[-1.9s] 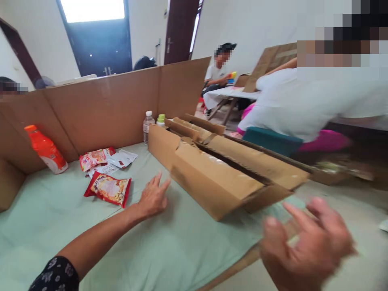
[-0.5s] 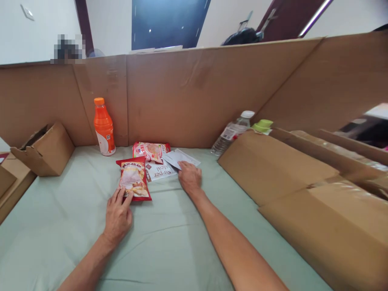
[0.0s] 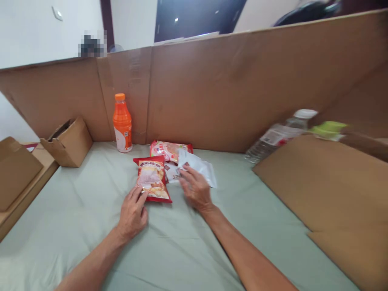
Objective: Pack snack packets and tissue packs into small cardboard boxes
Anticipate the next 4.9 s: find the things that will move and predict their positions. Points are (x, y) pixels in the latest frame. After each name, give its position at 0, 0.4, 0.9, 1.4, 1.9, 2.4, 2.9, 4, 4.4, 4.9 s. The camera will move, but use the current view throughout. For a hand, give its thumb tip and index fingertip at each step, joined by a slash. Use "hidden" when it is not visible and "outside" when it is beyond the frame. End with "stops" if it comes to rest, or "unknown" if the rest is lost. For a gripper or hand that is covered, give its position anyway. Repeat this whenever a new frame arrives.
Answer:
small cardboard box: (69, 143) (69, 143) (73, 146) (80, 194) outside outside outside outside outside outside
red snack packet: (152, 179) (152, 179) (152, 179) (152, 179) (152, 179) (152, 179) (152, 179) (162, 179) (167, 179) (230, 163)
left hand: (142, 208)/(148, 192) (133, 200)/(137, 185) (68, 143)/(68, 134) (46, 206)/(63, 193) outside outside outside outside outside outside
right hand: (180, 179)/(176, 172) (185, 175)/(186, 167) (187, 174)/(186, 166) (191, 172)/(186, 165) (180, 170)/(184, 164) (180, 172)/(183, 166) unknown

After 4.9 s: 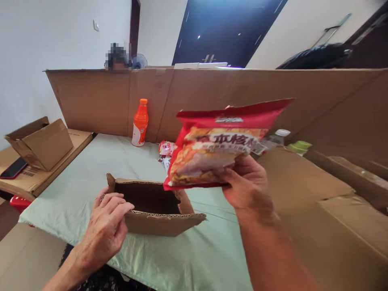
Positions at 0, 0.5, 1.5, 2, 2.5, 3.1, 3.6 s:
small cardboard box: (155, 208) (157, 211) (162, 217) (164, 214) (167, 218) (166, 216) hidden
red snack packet: (218, 147) (148, 205) (159, 214) stops
white tissue pack: (199, 164) (199, 164) (199, 164) (199, 163) (203, 163) (238, 169) (261, 178)
left hand: (118, 212)/(134, 210) (120, 217)/(136, 214) (135, 221)/(134, 220) (131, 224)/(140, 221) (138, 223)/(139, 224) (144, 230)/(144, 226) unknown
right hand: (210, 169)/(218, 159) (173, 204)/(167, 210) (195, 193)/(182, 196) (188, 167)/(188, 159) (206, 162)/(206, 165) (247, 163)/(246, 167) (269, 176)/(274, 175)

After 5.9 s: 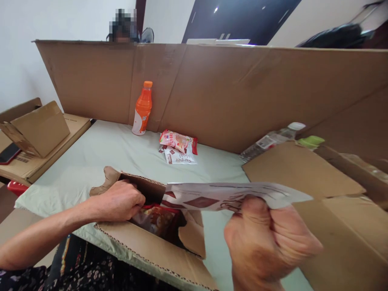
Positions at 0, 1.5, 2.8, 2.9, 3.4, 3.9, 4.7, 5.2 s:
small cardboard box: (155, 225) (156, 238) (158, 223) (158, 223) (157, 222) (156, 212) (156, 212) (155, 216)
white tissue pack: (233, 196) hidden (163, 203) stops
white tissue pack: (180, 158) (180, 158) (180, 158) (180, 158) (180, 158) (178, 155) (173, 156) (181, 181)
left hand: (136, 204)/(132, 214) (142, 210)/(141, 217) (141, 209)/(140, 217) (141, 209)/(140, 217) (139, 209)/(140, 217) stops
right hand: (248, 199)/(237, 199) (163, 211)/(151, 206) (181, 177)/(179, 180) (181, 178)/(179, 181) (176, 178)/(173, 182) (179, 164)/(173, 152) (171, 161)/(173, 155) (183, 198)/(177, 184)

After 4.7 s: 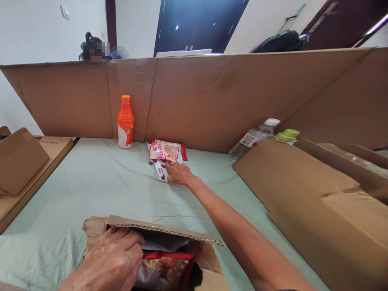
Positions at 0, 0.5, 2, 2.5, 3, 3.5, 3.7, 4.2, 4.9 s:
small cardboard box: (155, 259) (154, 265) outside outside outside outside outside outside outside
white tissue pack: (165, 171) (178, 200) outside (155, 258) (151, 252) (144, 265) (144, 266) (148, 272) (148, 272)
left hand: (130, 259)/(136, 270) (130, 258)/(136, 270) (137, 259)/(134, 270) (134, 264)/(132, 281) (136, 264)/(132, 278) (135, 260)/(138, 271) (121, 252)/(135, 259) (118, 253)/(132, 258) (120, 260)/(129, 272)
right hand: (164, 175)/(164, 168) (184, 219)/(174, 202) outside (190, 258)/(179, 257) (174, 250)/(168, 257) (168, 273)/(158, 279) (165, 288)/(155, 290) outside outside

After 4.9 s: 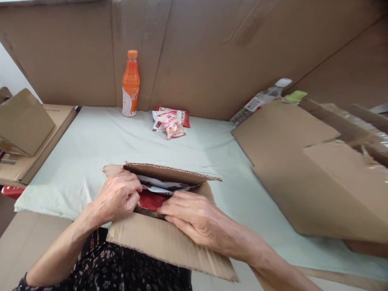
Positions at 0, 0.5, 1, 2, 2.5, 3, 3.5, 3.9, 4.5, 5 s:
small cardboard box: (162, 217) (163, 216) (165, 211) (165, 214) (164, 213) (164, 210) (165, 208) stops
left hand: (132, 190)/(140, 197) (133, 188)/(142, 193) (124, 179)/(135, 184) (118, 180)/(126, 180) (114, 182)/(120, 179) (117, 183)/(109, 161) (120, 185)/(116, 165) (115, 182)/(105, 155) (133, 200)/(134, 173) (115, 186)/(118, 167)
right hand: (168, 212)/(155, 216) (168, 210)/(157, 213) (185, 188)/(174, 186) (187, 191)/(178, 191) (182, 191)/(174, 190) (186, 188)/(178, 187) (181, 190)/(172, 189) (178, 190)/(170, 189) (182, 189)/(172, 188) (213, 205)/(201, 195)

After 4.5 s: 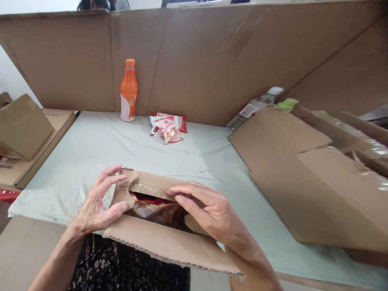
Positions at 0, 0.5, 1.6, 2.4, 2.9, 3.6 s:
small cardboard box: (161, 213) (161, 211) (162, 209) (161, 198) (175, 180) (244, 127)
left hand: (128, 205)/(129, 178) (111, 191)/(114, 172) (103, 232)/(129, 191) (117, 188)/(128, 183) (134, 182)/(142, 166) (222, 151)/(227, 130)
right hand: (178, 195)/(168, 194) (208, 211)/(195, 201) (192, 177)/(185, 180) (187, 233)/(176, 201) (198, 211)/(190, 182) (251, 134)/(259, 128)

